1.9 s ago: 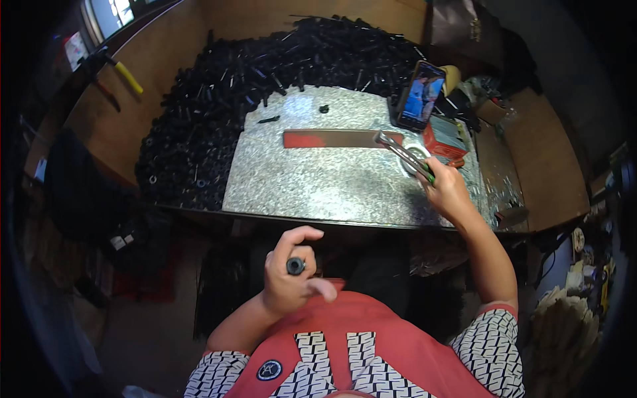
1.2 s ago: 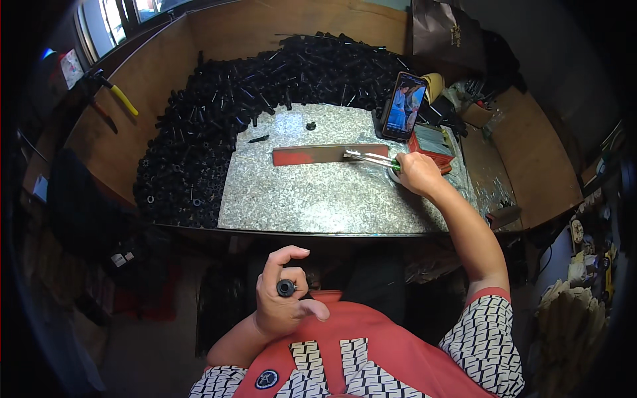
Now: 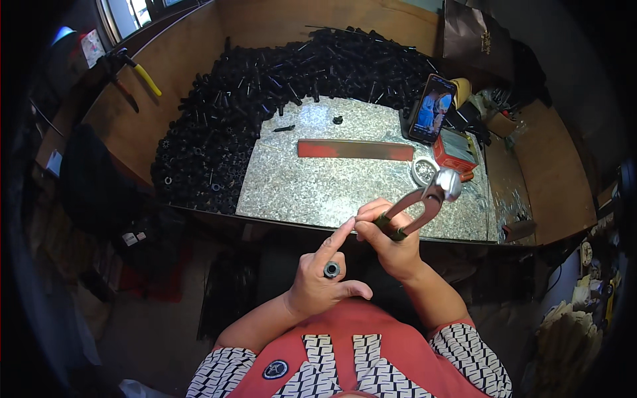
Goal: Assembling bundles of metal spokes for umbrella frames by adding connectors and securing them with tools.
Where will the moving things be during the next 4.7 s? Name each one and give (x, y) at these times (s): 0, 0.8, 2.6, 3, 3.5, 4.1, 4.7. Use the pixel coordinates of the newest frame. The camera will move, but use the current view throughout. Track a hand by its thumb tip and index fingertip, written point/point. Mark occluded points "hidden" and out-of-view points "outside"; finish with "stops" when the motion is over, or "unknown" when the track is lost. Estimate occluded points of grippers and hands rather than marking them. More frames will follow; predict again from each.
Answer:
green-handled metal pincers: (418, 207) (387, 204) (374, 242) (363, 236) (352, 258) (338, 205) (347, 257)
bundle of black umbrella spokes with connector: (331, 270) (311, 261) (320, 261) (317, 260) (317, 261) (294, 255) (284, 248)
left hand: (371, 301)/(345, 218) (342, 247)/(343, 234) (365, 289)/(329, 221) (360, 291)/(326, 221) (360, 290)/(326, 223) (336, 286)/(303, 216) (333, 269)/(301, 220)
right hand: (359, 226)/(360, 222) (351, 243)/(350, 244) (340, 264)/(335, 256) (337, 262)/(334, 254) (330, 274)/(333, 255) (325, 265)/(328, 244) (382, 266)/(355, 232)

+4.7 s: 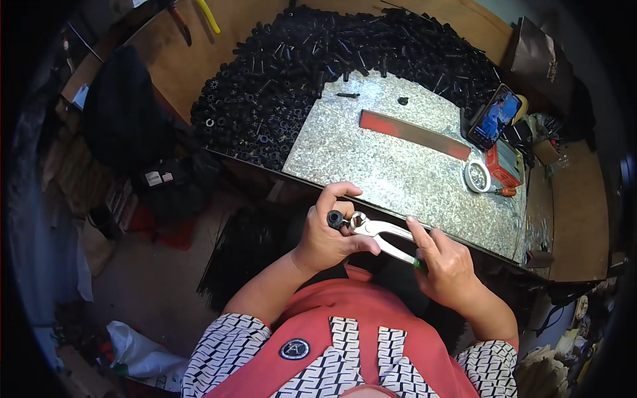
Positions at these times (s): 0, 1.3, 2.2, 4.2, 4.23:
green-handled metal pincers: (394, 242) (400, 241) (402, 247) (408, 194) (408, 194)
bundle of black umbrella spokes with connector: (335, 219) (348, 224) (342, 224) (213, 273) (214, 275)
left hand: (383, 252)/(360, 193) (390, 251)/(369, 201) (383, 258)/(366, 201) (208, 225)/(219, 227) (210, 224)/(221, 227)
right hand: (423, 259)/(411, 219) (440, 251)/(425, 214) (431, 265)/(417, 224) (410, 213)/(417, 177) (410, 213)/(417, 177)

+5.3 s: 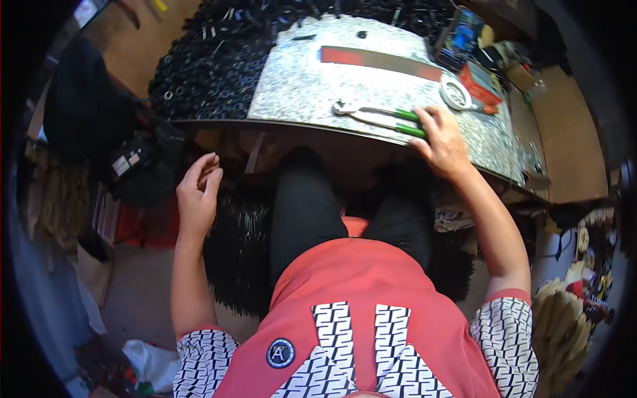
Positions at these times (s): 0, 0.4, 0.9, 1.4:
left hand: (217, 170)/(213, 155) (285, 76)/(275, 57) (285, 90)/(266, 62) (317, 98)/(323, 64)
right hand: (415, 140)/(419, 108) (428, 122)/(431, 100) (427, 123)/(430, 101) (431, 136)/(446, 106)

